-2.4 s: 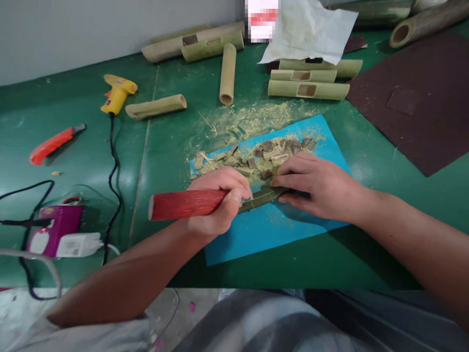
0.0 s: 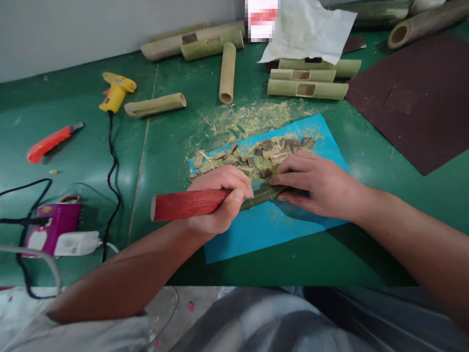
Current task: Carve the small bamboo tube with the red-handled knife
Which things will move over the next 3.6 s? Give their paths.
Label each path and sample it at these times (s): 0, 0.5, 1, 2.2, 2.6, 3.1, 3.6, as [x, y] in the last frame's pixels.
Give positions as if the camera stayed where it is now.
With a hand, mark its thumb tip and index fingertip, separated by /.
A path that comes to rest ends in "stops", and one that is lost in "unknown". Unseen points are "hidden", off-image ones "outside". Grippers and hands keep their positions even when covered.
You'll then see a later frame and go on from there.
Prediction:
red-handled carving knife: [196, 202] [192, 203] [200, 202] [217, 198] [219, 195] [201, 198] [199, 195]
left hand: [244, 190]/[248, 201] [242, 189]/[244, 200] [248, 189]/[246, 202] [264, 192]/[263, 196] [263, 186]/[263, 196] [247, 184]/[244, 201] [243, 181]/[245, 196]

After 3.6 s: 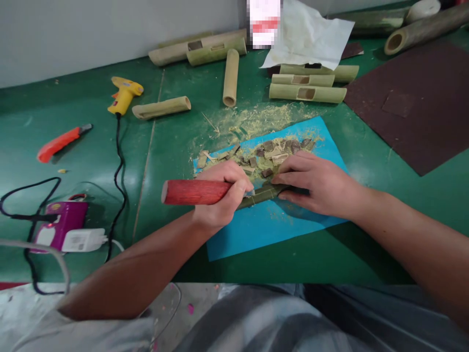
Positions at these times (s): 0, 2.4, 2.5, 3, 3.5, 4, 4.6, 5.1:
red-handled carving knife: [203, 193] [197, 199] [194, 193] [205, 201] [325, 140] [317, 172] [308, 181] [306, 188]
small dark green bamboo tube: [265, 193] [258, 194] [254, 195] [260, 192] [264, 190] [269, 197] [266, 196] [265, 195]
left hand: [245, 180]/[247, 194] [220, 201]/[239, 186] [214, 192]/[231, 174] [243, 206]/[223, 151] [255, 206]/[237, 192] [251, 202]/[251, 197] stops
right hand: [278, 193]/[271, 189] [283, 192]/[276, 180] [285, 187]/[277, 171] [230, 188]/[232, 182] [274, 152]/[284, 145] [267, 186]/[276, 180] [266, 191]/[268, 196] [254, 190]/[265, 202]

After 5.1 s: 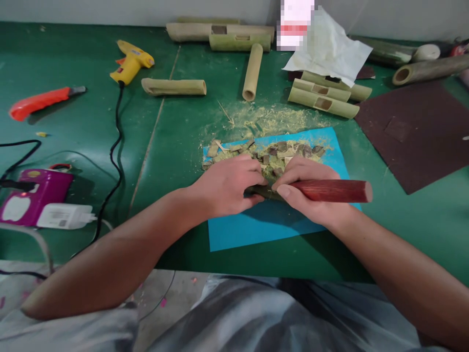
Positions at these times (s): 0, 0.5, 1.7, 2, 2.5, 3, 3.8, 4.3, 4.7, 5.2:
red-handled carving knife: [324, 191] [327, 189] [325, 186] [329, 189] [327, 188] [326, 189] [328, 189] [340, 194] [330, 190] [329, 191]
right hand: [273, 186]/[280, 199] [282, 185]/[284, 196] [275, 184]/[285, 197] [280, 182]/[287, 197] [277, 184]/[284, 196] [276, 185]/[282, 198] [276, 185]/[282, 197] [283, 185]/[290, 199] [276, 187]/[282, 198] [276, 186]/[282, 199]

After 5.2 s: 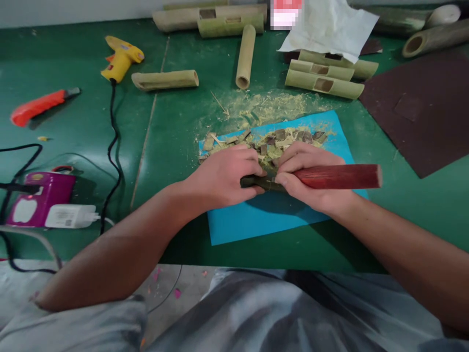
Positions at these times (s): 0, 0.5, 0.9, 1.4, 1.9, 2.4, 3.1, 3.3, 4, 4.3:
red-handled carving knife: [331, 177] [353, 168] [336, 173] [334, 171] [330, 169] [331, 180] [355, 172] [360, 172] [333, 170] [333, 173]
right hand: [274, 175]/[281, 189] [285, 165]/[301, 186] [277, 174]/[286, 186] [278, 177]/[289, 184] [277, 176]/[285, 186] [273, 181]/[286, 191] [280, 174]/[313, 184] [287, 171]/[315, 184] [274, 178]/[288, 183] [274, 178]/[288, 187]

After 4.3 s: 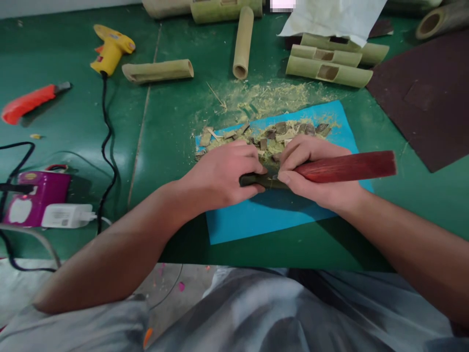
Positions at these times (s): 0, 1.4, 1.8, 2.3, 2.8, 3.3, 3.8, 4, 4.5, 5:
red-handled carving knife: [339, 168] [370, 161] [336, 162] [338, 163] [362, 163] [378, 157] [369, 156] stops
right hand: [275, 175]/[289, 184] [290, 159]/[316, 177] [276, 172]/[289, 179] [278, 177]/[293, 183] [280, 173]/[318, 181] [295, 163]/[324, 179] [284, 163]/[317, 176] [285, 159]/[316, 175] [284, 162]/[309, 177] [284, 160]/[311, 178]

